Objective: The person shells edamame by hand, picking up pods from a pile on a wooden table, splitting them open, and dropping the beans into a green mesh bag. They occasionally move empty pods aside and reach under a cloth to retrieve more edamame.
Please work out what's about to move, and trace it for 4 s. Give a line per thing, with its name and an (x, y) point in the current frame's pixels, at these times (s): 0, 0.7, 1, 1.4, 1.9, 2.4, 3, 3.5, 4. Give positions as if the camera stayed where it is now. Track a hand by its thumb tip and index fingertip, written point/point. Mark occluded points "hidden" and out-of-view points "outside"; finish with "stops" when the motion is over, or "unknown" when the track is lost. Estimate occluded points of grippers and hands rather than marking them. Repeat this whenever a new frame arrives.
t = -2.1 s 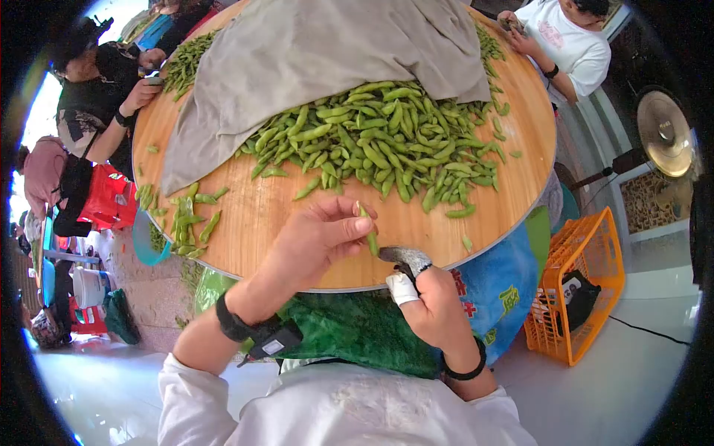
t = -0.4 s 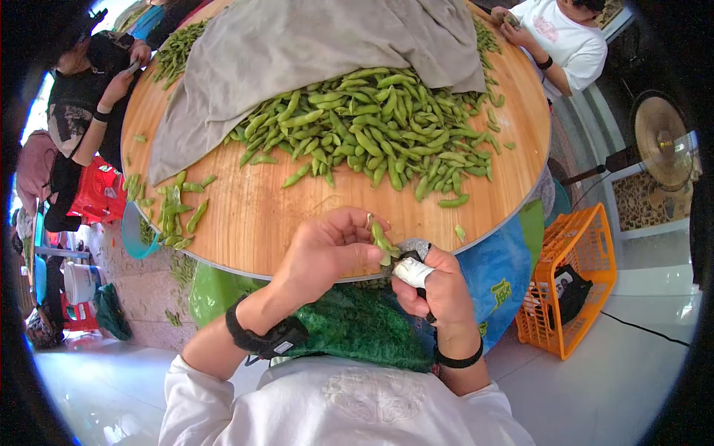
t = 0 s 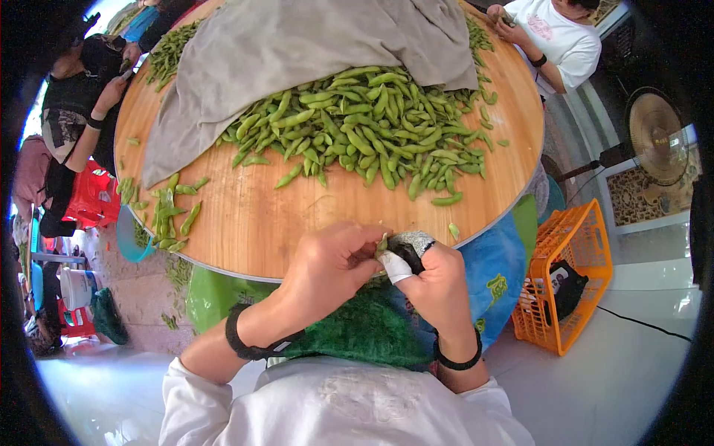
small curved knife: (399, 245) (413, 237) (420, 242) (428, 233) (423, 240) (424, 247) (468, 236) (489, 227) (473, 235)
green edamame pod: (382, 245) (389, 250) (393, 252) (402, 240) (406, 247) (413, 252) (450, 250) (470, 225) (453, 241)
left hand: (374, 264)/(385, 233) (376, 248)/(384, 234) (371, 246)/(390, 234) (384, 255)/(393, 239) (386, 264)/(381, 251) (379, 283)/(401, 272) (397, 294)/(409, 279) (387, 285)/(399, 274) (360, 246)/(364, 235)
right hand: (386, 261)/(395, 253) (401, 250)/(405, 254) (406, 253)/(413, 253) (414, 241)/(416, 244) (404, 253)/(409, 248) (410, 260)/(410, 270) (457, 248)/(451, 251) (475, 227)/(475, 220) (461, 240)/(456, 234)

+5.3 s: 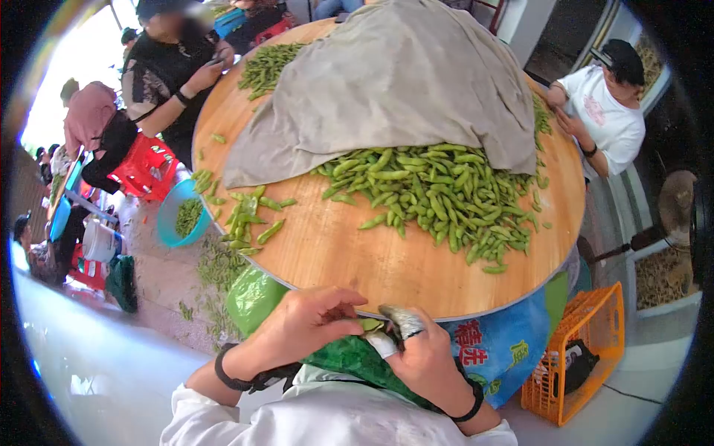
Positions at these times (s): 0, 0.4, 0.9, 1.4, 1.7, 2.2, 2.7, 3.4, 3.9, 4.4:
small curved knife: (392, 316) (395, 313) (422, 296) (432, 294) (432, 297) (424, 314) (449, 304) (458, 309) (460, 319) (430, 309)
green edamame pod: (341, 198) (341, 198) (349, 208) (417, 287) (420, 291) (420, 308) (434, 296) (445, 317) (441, 326) hidden
left hand: (358, 328)/(362, 300) (318, 228)/(329, 215) (353, 213)/(352, 205) (412, 280)/(416, 272) (418, 284)/(420, 277) (417, 297)/(423, 294) (432, 301)/(433, 292) (418, 338)/(436, 327) (428, 334)/(426, 319) (359, 227)/(361, 219)
right hand: (379, 343)/(388, 313) (396, 337)/(394, 316) (421, 315)/(411, 297) (422, 308)/(420, 298) (424, 311)/(424, 303) (428, 319)/(424, 320) (441, 314)/(438, 310) (448, 318)/(447, 322) (446, 326)/(447, 322) (427, 324)/(425, 310)

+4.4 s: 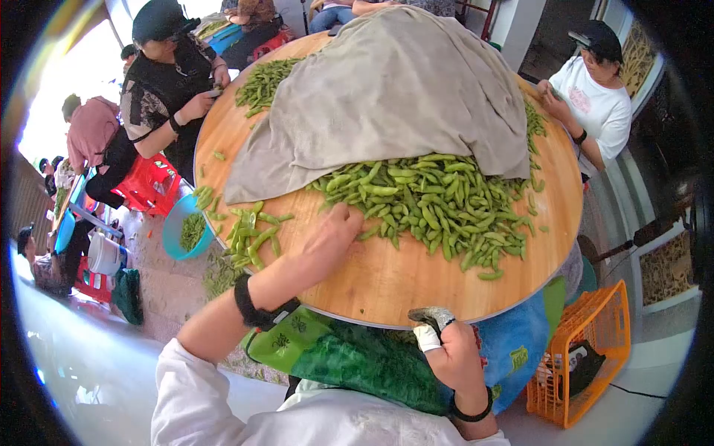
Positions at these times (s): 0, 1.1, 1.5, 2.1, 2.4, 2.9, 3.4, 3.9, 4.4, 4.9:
small curved knife: (423, 317) (432, 309) (426, 317) (446, 315) (448, 314) (450, 314) (462, 310) (463, 314) (465, 320) (444, 316)
green edamame pod: (369, 232) (426, 297) (425, 307) (433, 306) (435, 308) (440, 307) (443, 310) (439, 333) (442, 335) (421, 321)
left hand: (353, 239)/(355, 231) (418, 287)/(419, 278) (418, 302)/(420, 294) (435, 316)/(435, 301) (431, 310)/(433, 298) (431, 314)/(437, 303) (433, 309)/(438, 300) (423, 324)/(437, 321) (428, 333)/(442, 323) (397, 328)/(408, 314)
right hand: (420, 331)/(417, 317) (426, 324)/(423, 317) (425, 326)/(421, 324) (441, 321)/(440, 314) (440, 320)/(437, 316) (439, 321)/(444, 315) (448, 321)/(443, 317) (452, 321)/(452, 322) (453, 331)/(451, 328) (436, 329)/(436, 322)

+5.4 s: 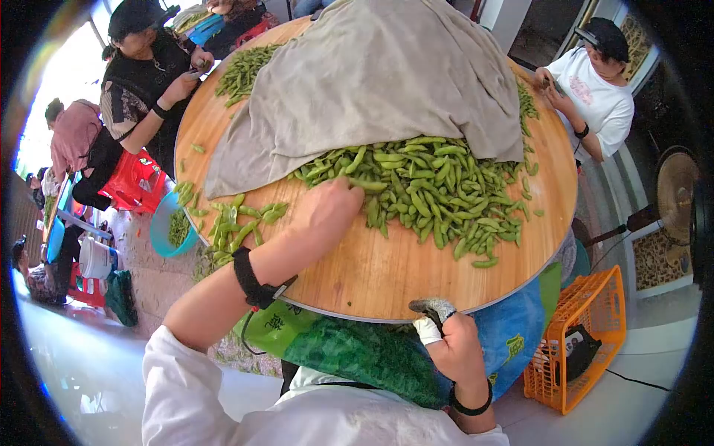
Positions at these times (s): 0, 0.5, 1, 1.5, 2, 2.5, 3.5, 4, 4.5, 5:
small curved knife: (423, 308) (418, 297) (416, 300) (419, 303) (421, 309) (420, 308) (434, 305) (447, 303) (448, 303) (468, 296)
green edamame pod: hidden (405, 301) (412, 289) (414, 293) (413, 298) (412, 299) (426, 297) (420, 317) (436, 312) (446, 310)
left hand: (348, 206)/(349, 200) (394, 309)/(397, 300) (401, 275)/(404, 273) (408, 284)/(409, 277) (407, 288)/(410, 282) (409, 294)/(410, 288) (420, 298)/(420, 292) (421, 304)/(419, 311) (427, 314)/(427, 306) (430, 322)/(424, 313)
right hand: (422, 321)/(417, 307) (412, 314)/(419, 297) (416, 319)/(410, 307) (412, 322)/(411, 310) (413, 325)/(414, 314) (414, 325)/(414, 314) (431, 315)/(424, 310) (435, 315)/(436, 317) (451, 306)/(443, 312) (468, 306)/(461, 305)

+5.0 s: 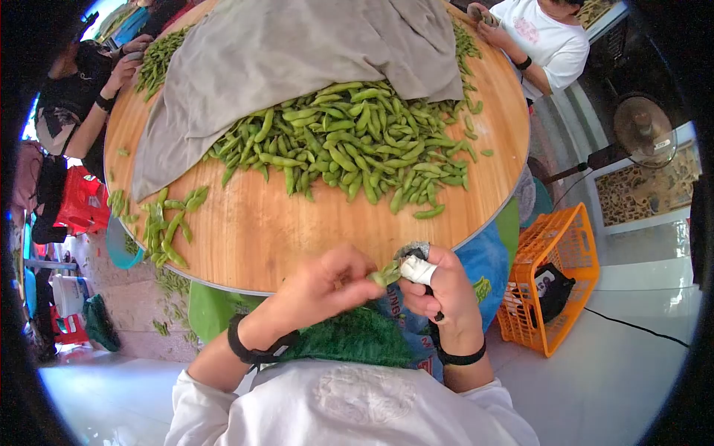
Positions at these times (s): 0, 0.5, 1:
small curved knife: (409, 255) (418, 251) (427, 233)
green edamame pod: (386, 274) (401, 273) (380, 279)
left hand: (371, 290)/(361, 280) (384, 283)/(387, 277) (360, 292)/(371, 288)
right hand: (411, 266)/(402, 267) (418, 265)/(408, 263) (421, 239)/(424, 235)

